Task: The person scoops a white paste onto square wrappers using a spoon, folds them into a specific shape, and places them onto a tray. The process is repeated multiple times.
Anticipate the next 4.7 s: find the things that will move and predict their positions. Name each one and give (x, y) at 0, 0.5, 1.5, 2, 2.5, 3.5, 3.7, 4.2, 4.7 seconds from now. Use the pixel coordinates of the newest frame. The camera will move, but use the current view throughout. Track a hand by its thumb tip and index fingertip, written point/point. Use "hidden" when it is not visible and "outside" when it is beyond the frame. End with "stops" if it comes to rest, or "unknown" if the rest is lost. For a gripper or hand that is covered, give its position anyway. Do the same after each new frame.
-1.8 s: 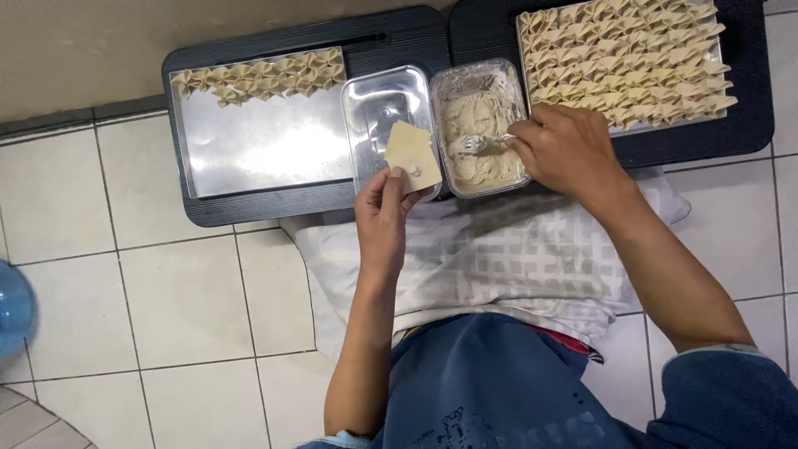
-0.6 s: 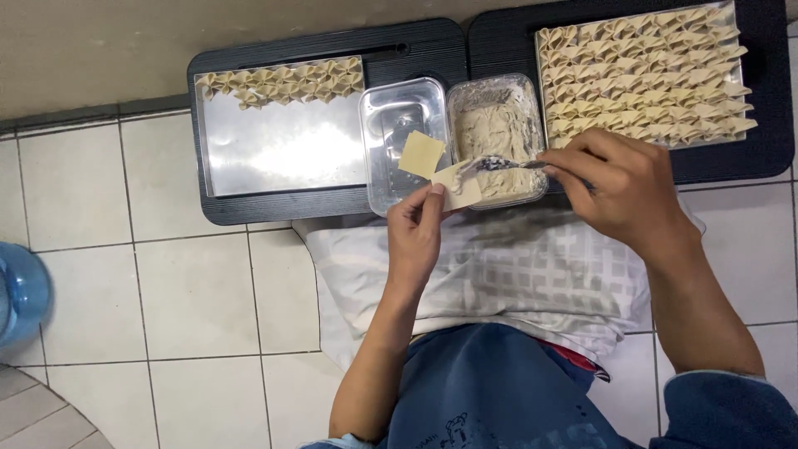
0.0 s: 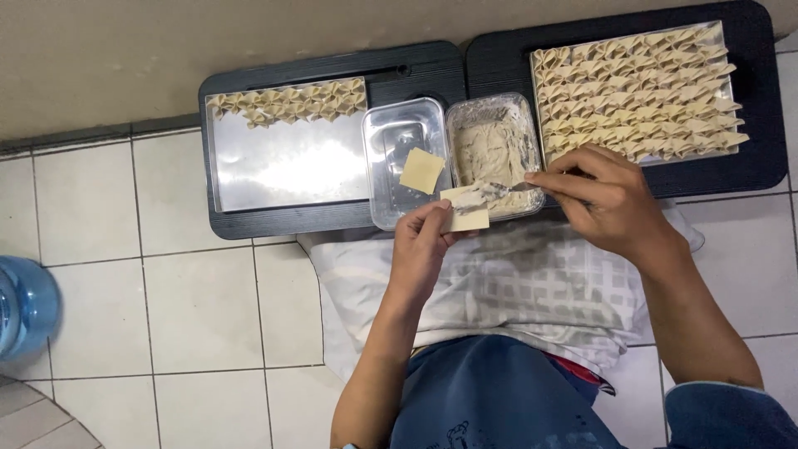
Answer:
square dumpling wrapper with filling: (465, 208) (458, 207) (450, 198) stops
left hand: (443, 208)/(465, 210) (436, 209)/(456, 208) (437, 206)/(453, 231) (434, 211)/(455, 214) (435, 210)/(457, 211) (432, 202)/(449, 222) (435, 203)/(452, 225) (433, 206)/(453, 212) (432, 205)/(452, 209)
right hand: (556, 188)/(531, 180) (561, 190)/(537, 180) (577, 188)/(540, 186) (586, 184)/(549, 181) (582, 196)/(543, 185) (583, 187)/(549, 181) stops

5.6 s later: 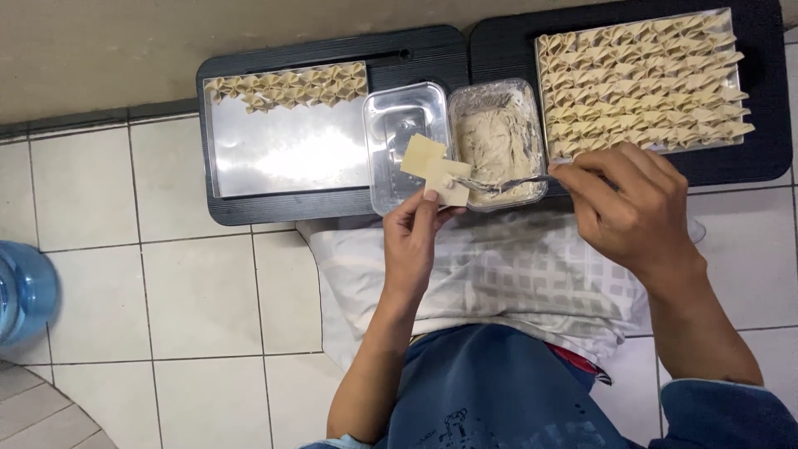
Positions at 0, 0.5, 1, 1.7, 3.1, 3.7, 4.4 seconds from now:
metal fork: (536, 178) (539, 183) (542, 149) (519, 130) (532, 168) (519, 171) (520, 178)
square dumpling wrapper with filling: (446, 182) (434, 178) (427, 180) (425, 185) (439, 183) stops
left hand: (432, 196)/(453, 186) (416, 191)/(443, 182) (408, 188)/(430, 178) (408, 186)/(425, 175) (425, 189)/(449, 184) (423, 190)/(446, 184) (428, 193)/(445, 194)
right hand: (582, 170)/(560, 172) (577, 176)/(566, 173) (573, 148)/(565, 149) (543, 126)/(537, 128) (555, 172)/(542, 163) (547, 170)/(538, 164) (565, 174)/(531, 167)

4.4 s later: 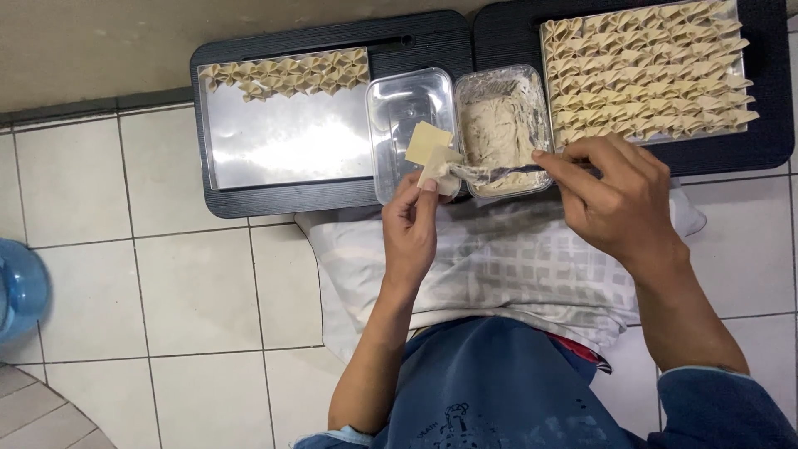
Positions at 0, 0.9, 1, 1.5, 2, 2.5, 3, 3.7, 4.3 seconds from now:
left hand: (433, 184)/(451, 185) (433, 187)/(450, 182) (432, 186)/(451, 181) (427, 189)/(449, 186) (427, 190)/(448, 195) (432, 192)/(450, 189) (434, 189)/(453, 192) (422, 186)/(450, 189) (429, 188)/(447, 206)
right hand: (572, 164)/(538, 157) (562, 163)/(543, 161) (573, 172)/(538, 163) (572, 175)/(532, 159) (581, 168)/(543, 160) (588, 176)/(541, 166) (584, 164)/(550, 158) (572, 172)/(544, 165) (575, 168)/(550, 163)

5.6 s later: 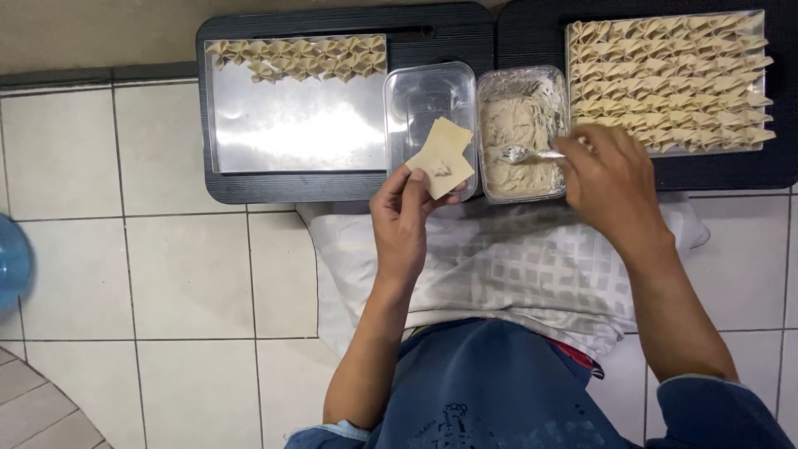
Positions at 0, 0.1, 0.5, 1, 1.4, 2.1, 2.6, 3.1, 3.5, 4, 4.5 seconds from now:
metal fork: (554, 155) (553, 154) (602, 161) stops
square dumpling wrapper with filling: (440, 167) (444, 169) (450, 180) (458, 185) (462, 181) (470, 182) (465, 181) (464, 182) (466, 183) (470, 182) (477, 179)
left hand: (419, 174)/(439, 161) (423, 175)/(443, 164) (424, 183)/(443, 178) (443, 189)/(465, 188) (477, 202)/(475, 182) (475, 195)/(478, 187) (480, 197)/(477, 188) (481, 189)/(481, 192) (481, 187)/(480, 185) (482, 185)/(481, 191) (479, 184)/(482, 191)
right hand: (566, 160)/(559, 143) (552, 163)/(548, 140) (472, 191)/(472, 184) (471, 186)/(482, 189) (479, 168)/(492, 173) (482, 170)/(492, 150) (480, 169)/(489, 144) (482, 170)/(481, 151) (485, 173)/(482, 154) (487, 173)/(487, 152) (488, 168)/(491, 150)

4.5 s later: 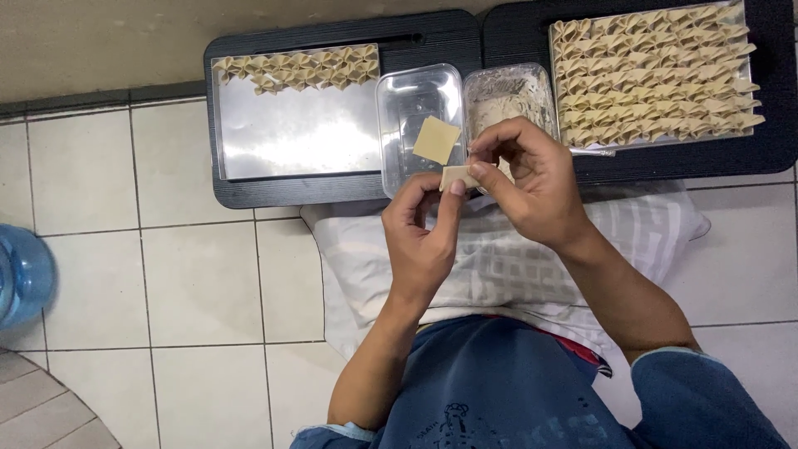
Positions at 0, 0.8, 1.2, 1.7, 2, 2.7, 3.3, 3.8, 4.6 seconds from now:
square dumpling wrapper with filling: (460, 176) (455, 174) (452, 174) (459, 165) (461, 162) (464, 160) (461, 166) (461, 168) (477, 177)
left hand: (461, 181)/(465, 187) (475, 174)/(477, 183) (469, 173)/(470, 184) (458, 183)/(443, 174) (457, 186)/(440, 160) (458, 193)/(449, 164) (459, 179)/(458, 175) (447, 178)/(456, 171) (466, 197)/(482, 184)
right hand: (471, 165)/(473, 148) (467, 164)/(467, 142) (463, 163)/(466, 141) (470, 158)/(474, 135) (474, 152)/(477, 133) (478, 148)/(482, 132) (472, 153)/(476, 138) (474, 157)/(479, 140) (494, 163)/(499, 137)

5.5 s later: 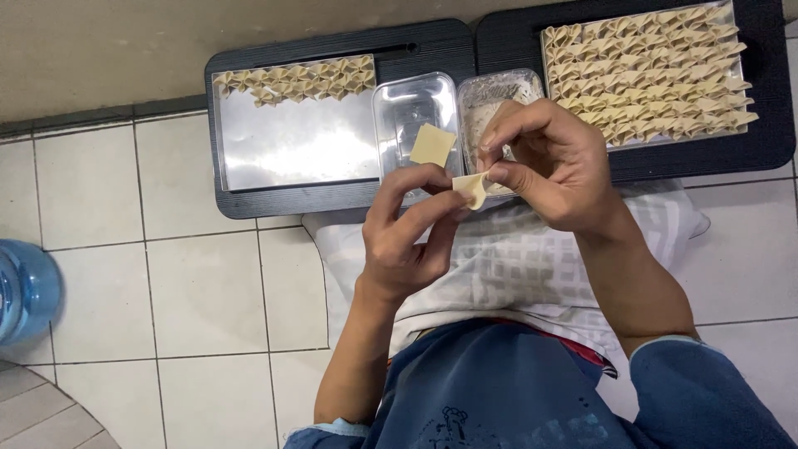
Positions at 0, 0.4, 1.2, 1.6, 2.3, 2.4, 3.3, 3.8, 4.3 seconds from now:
square dumpling wrapper with filling: (471, 190) (472, 191) (471, 196) (471, 199) (466, 182) (465, 176) (443, 163) stops
left hand: (462, 195)/(471, 196) (460, 193)/(477, 193) (457, 194)/(465, 198) (461, 193)/(467, 200) (462, 191)/(454, 191) (471, 197)/(462, 189) (446, 178)/(437, 178) stops
right hand: (483, 173)/(489, 147) (483, 178)/(488, 157) (485, 183)/(489, 160) (482, 195)/(484, 174) (473, 181)/(476, 159) (472, 175)/(477, 152) (459, 167)/(474, 162) (456, 170)/(466, 157) (454, 171)/(456, 166)

